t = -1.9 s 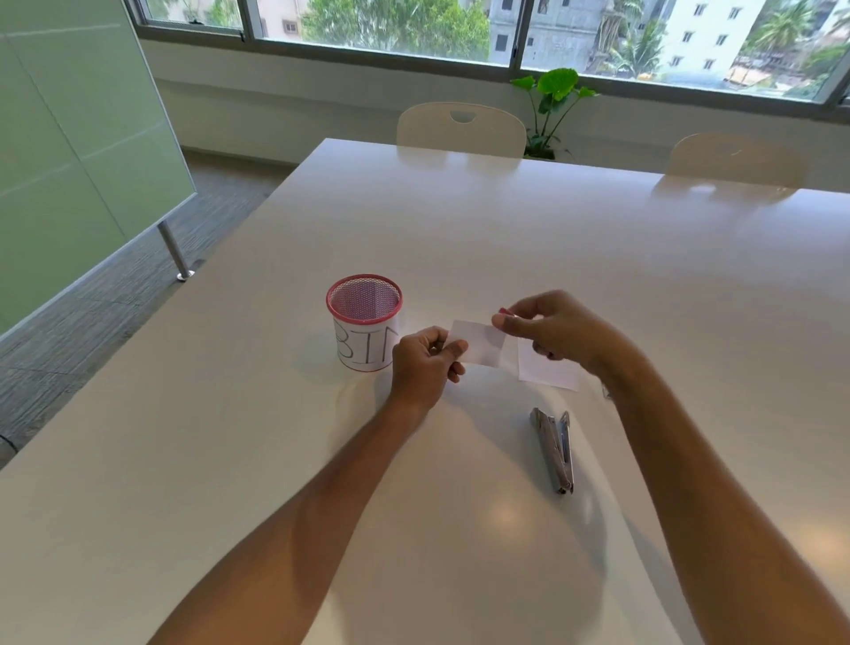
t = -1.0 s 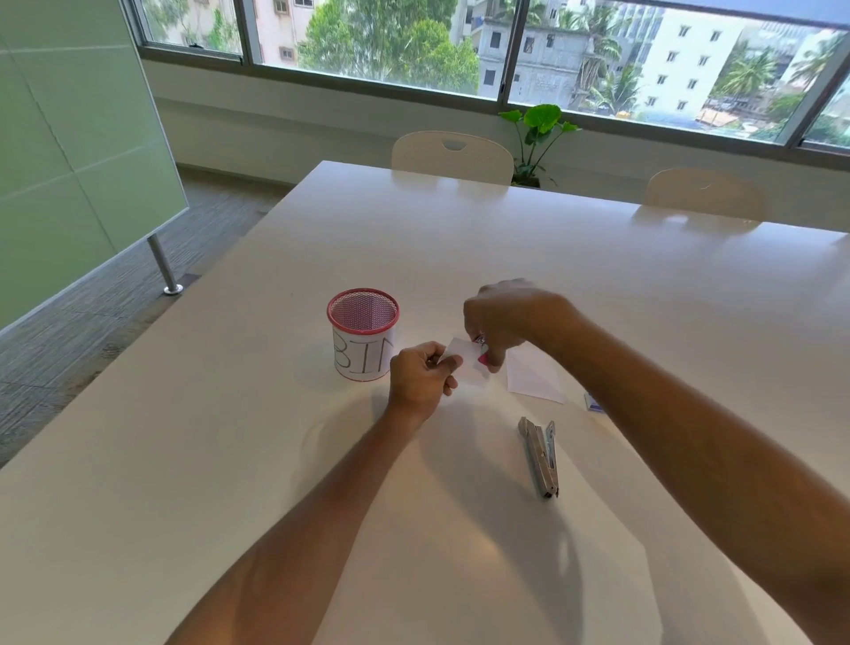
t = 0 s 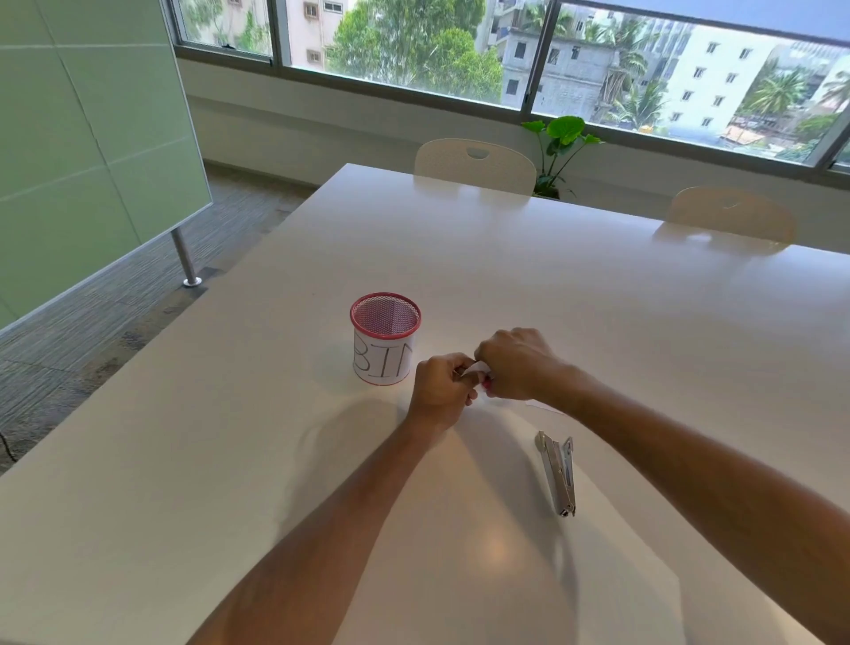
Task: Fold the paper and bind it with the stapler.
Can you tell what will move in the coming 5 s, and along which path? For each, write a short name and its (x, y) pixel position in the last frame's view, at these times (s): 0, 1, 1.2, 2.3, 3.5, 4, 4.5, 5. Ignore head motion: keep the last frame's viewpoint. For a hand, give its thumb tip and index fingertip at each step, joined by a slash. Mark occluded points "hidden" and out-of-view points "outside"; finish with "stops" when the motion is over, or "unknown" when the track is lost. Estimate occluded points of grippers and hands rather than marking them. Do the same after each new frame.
small white paper: (475, 370) (486, 362) (485, 362) (481, 342) (488, 344) (498, 350) (493, 350) (486, 353)
metal stapler with red tips: (491, 401) (498, 442) (484, 456) (478, 452) stops
left hand: (487, 369)/(486, 375) (470, 358)/(472, 368) (470, 356)/(474, 372) (476, 349)/(480, 353) (474, 339)/(471, 336) (479, 343)/(478, 345) stops
right hand: (485, 375)/(486, 368) (472, 406)/(489, 392) (461, 416)/(479, 403) (461, 374)/(482, 337) (508, 344)/(495, 353) (492, 351)/(486, 349) (492, 352)/(486, 349) (502, 350)/(491, 347)

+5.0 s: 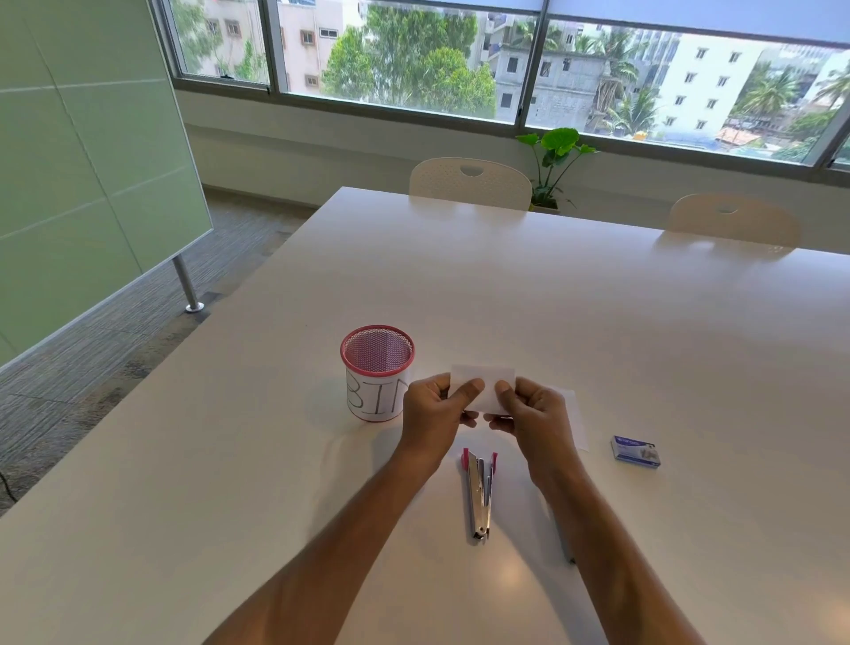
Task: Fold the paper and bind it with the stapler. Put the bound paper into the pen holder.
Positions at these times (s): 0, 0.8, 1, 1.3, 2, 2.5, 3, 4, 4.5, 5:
small white paper: (483, 386) (402, 318) (380, 326) (373, 351) (373, 351) (369, 352) hidden hidden hidden hidden
silver metal stapler: (579, 525) (579, 525) (579, 525) (579, 525) (579, 525) (579, 525) (579, 525) (579, 525) (667, 519) (738, 450)
left hand: (477, 380)/(470, 374) (472, 391)/(473, 411) (467, 395)/(464, 417) (465, 397)/(458, 426) (466, 397)/(467, 415) (454, 407)/(452, 417) (457, 400)/(465, 425) (465, 386)/(475, 398) (481, 385)/(495, 396) (554, 389)/(570, 428)
right hand: (500, 383)/(488, 381) (419, 317)/(410, 310) (398, 308)/(387, 311) (394, 331)/(382, 334) (411, 331)/(392, 330) (389, 337)/(377, 334) (413, 340)/(387, 334) (525, 469)/(558, 447) (551, 472)/(552, 469) (571, 408)/(566, 410)

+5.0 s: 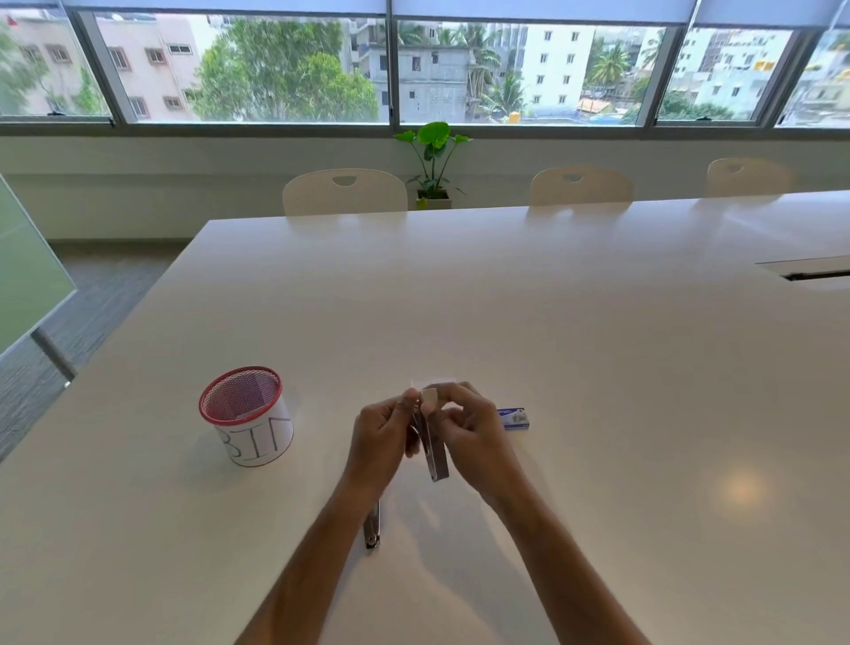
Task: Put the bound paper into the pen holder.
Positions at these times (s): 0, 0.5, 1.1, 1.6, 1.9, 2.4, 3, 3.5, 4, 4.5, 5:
silver metal stapler: (432, 439) (415, 437) (396, 436) (403, 452) (425, 471) (446, 499) (441, 465) stops
left hand: (412, 388)/(430, 421) (399, 397)/(407, 434) (349, 390)/(374, 399) (363, 398)/(392, 409) (390, 400)/(413, 413) (401, 396)/(421, 400) (536, 415)/(512, 393) (524, 429)/(518, 411) stops
right hand: (425, 402)/(418, 407) (424, 392)/(414, 371) (421, 446)/(420, 437) (407, 499)/(407, 465) (418, 483)/(410, 436) (443, 510)/(445, 466) (521, 477)/(520, 456) (545, 431)/(534, 394) (568, 425)/(541, 403) (550, 417)/(541, 417) (546, 417)/(540, 417)

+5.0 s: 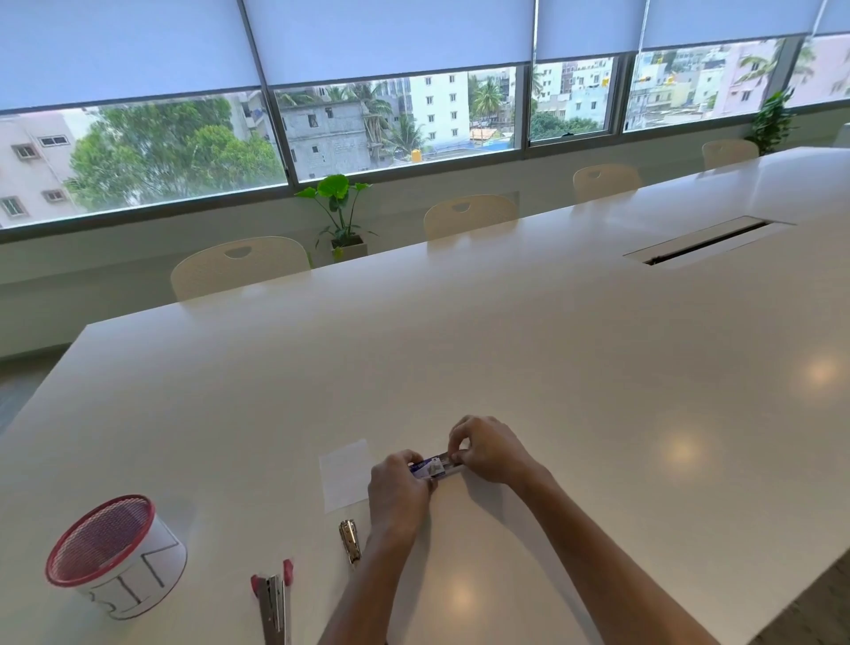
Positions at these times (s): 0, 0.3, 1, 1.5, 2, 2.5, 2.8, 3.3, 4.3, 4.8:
silver metal stapler: (351, 541) (351, 541) (351, 541) (351, 541) (351, 541) (351, 541) (378, 624) (366, 607) (361, 605) (358, 611)
blue staple box: (433, 467) (435, 466) (429, 468) (424, 472) (417, 477) (396, 488) stops
left hand: (436, 480)/(429, 458) (435, 476)/(427, 458) (434, 477)/(426, 456) (432, 476)/(425, 456) (434, 477)/(409, 441) (375, 509)/(342, 506) (368, 539)/(344, 546) (366, 529)/(357, 544) (345, 517)/(369, 526) (351, 547)/(367, 535)
right hand: (454, 456)/(449, 458) (463, 439)/(456, 443) (457, 458)/(451, 450) (446, 461)/(436, 457) (441, 450)/(435, 448) (399, 459)/(392, 455) (384, 471)/(378, 468) (389, 482)/(382, 479) (389, 481)/(379, 479) (365, 509)/(355, 503)

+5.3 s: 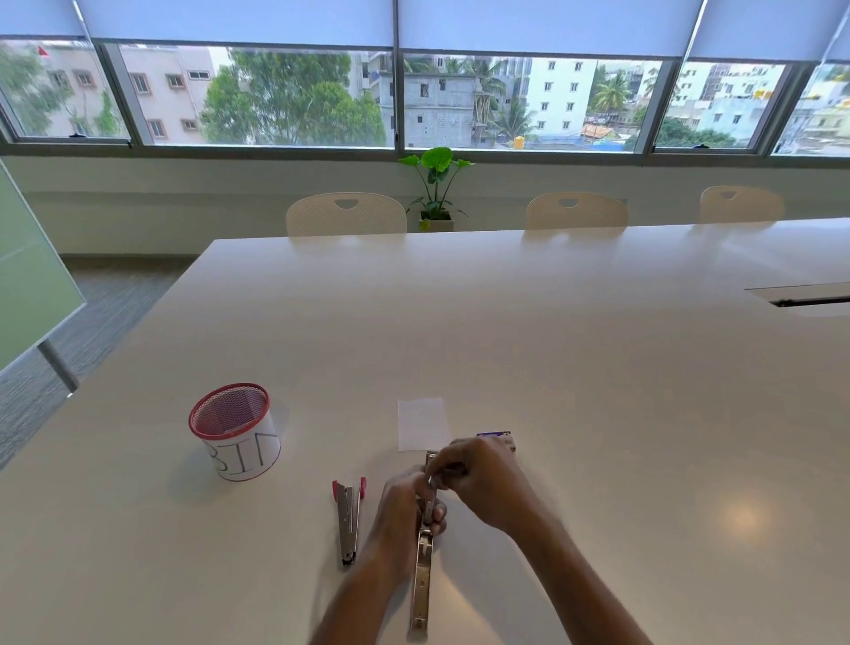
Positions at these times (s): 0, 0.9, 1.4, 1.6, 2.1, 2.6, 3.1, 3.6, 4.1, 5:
silver metal stapler: (424, 543) (429, 542) (428, 538) (425, 535) (426, 534) (428, 525) (420, 515) (435, 495) (443, 467) (452, 460)
left hand: (438, 497)/(446, 489) (438, 519)/(461, 489) (441, 506)/(459, 490) (434, 494)/(457, 486) (429, 483)/(454, 474) (414, 447)/(449, 455) (397, 437)/(447, 446) (406, 440)/(462, 454) (434, 457)/(462, 455) (438, 438)/(458, 442)
right hand: (441, 477)/(425, 475) (440, 487)/(423, 480) (438, 463)/(441, 439) (435, 457)/(442, 441) (440, 445)/(434, 437) (431, 581)/(444, 442) (413, 561)/(431, 443) (414, 544)/(448, 430) (426, 484)/(434, 437) (428, 463)/(444, 439)

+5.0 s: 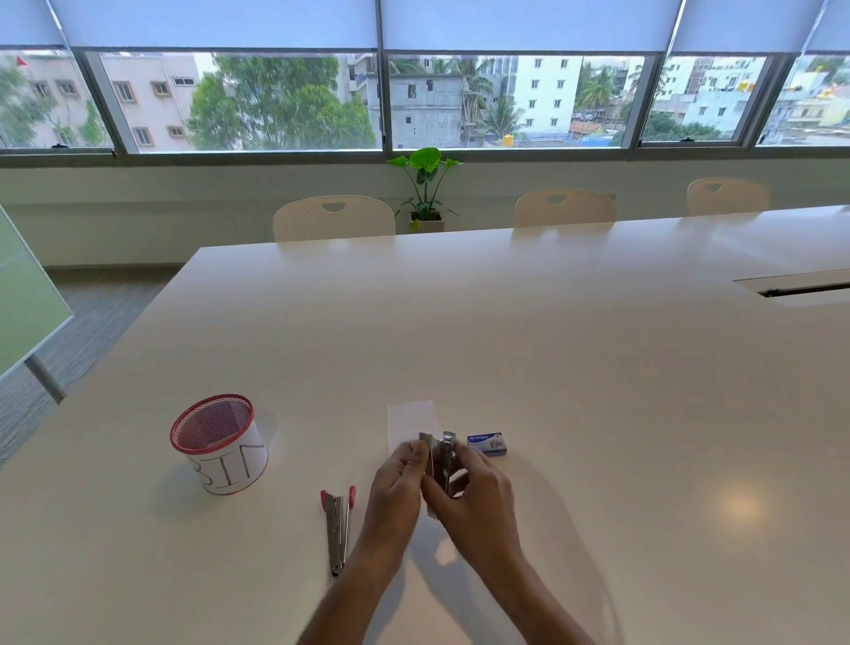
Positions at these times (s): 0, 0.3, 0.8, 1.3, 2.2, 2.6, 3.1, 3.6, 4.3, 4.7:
silver metal stapler: (440, 465) (432, 482) (427, 504) (423, 516) stops
small white paper: (412, 423) (412, 423) (412, 423) (412, 423) (408, 424) (407, 412) (409, 407) (408, 410) (401, 417) (404, 407)
left hand: (425, 444)/(446, 446) (398, 398)/(400, 392) (405, 433)/(386, 397) (406, 453)/(386, 400) (401, 448)/(389, 405) (390, 411)/(395, 412) (385, 408)/(387, 418) (392, 409)/(391, 419) (400, 396)/(401, 403) (390, 381)/(398, 390)
right hand: (416, 469)/(432, 444) (423, 493)/(428, 468) (417, 517)/(435, 511) (397, 513)/(436, 498) (426, 425)/(422, 398) (423, 406)/(419, 400) (430, 398)/(416, 398) (415, 391)/(411, 408) (404, 395)/(400, 410) (413, 383)/(427, 415)

